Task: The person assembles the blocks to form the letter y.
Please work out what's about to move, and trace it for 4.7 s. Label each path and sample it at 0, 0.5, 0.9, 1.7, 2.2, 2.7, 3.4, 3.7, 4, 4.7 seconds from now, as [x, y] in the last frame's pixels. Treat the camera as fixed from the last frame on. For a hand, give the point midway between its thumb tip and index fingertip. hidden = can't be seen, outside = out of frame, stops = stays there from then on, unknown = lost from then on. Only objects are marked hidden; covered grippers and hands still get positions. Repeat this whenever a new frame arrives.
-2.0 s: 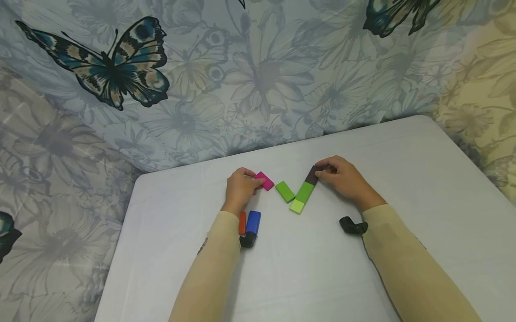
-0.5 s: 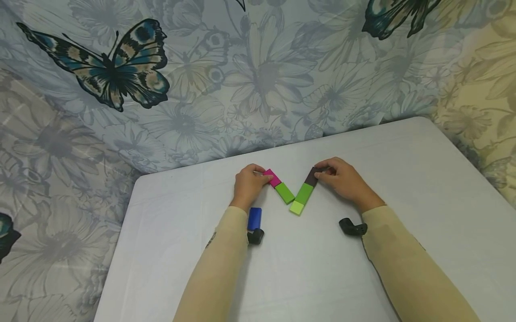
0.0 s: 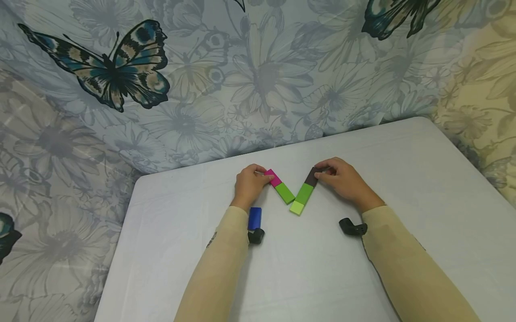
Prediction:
blue block: [255, 219] [255, 219] [255, 219] [255, 219] [254, 218] [257, 216] [263, 216] [273, 220] [280, 220] [286, 222]
left hand: [276, 174] [269, 173] [260, 169] [264, 213] [263, 212] [265, 214] [268, 218] [277, 222] [285, 223] [293, 225]

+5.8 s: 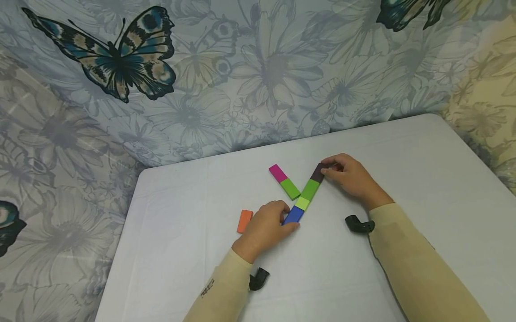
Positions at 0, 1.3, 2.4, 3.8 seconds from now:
orange block: [244, 222] [244, 222] [244, 222] [258, 227]
left hand: [301, 221] [279, 204] [244, 201] [268, 229]

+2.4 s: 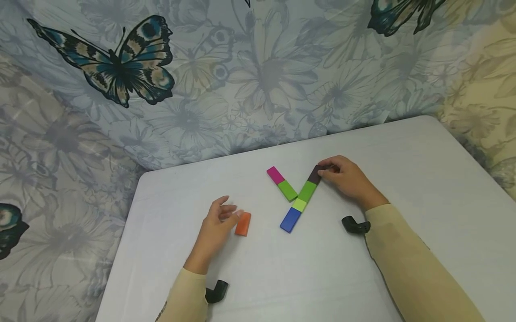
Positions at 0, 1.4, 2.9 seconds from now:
orange block: [243, 224] [256, 228] [280, 237]
left hand: [242, 203] [265, 230] [289, 238]

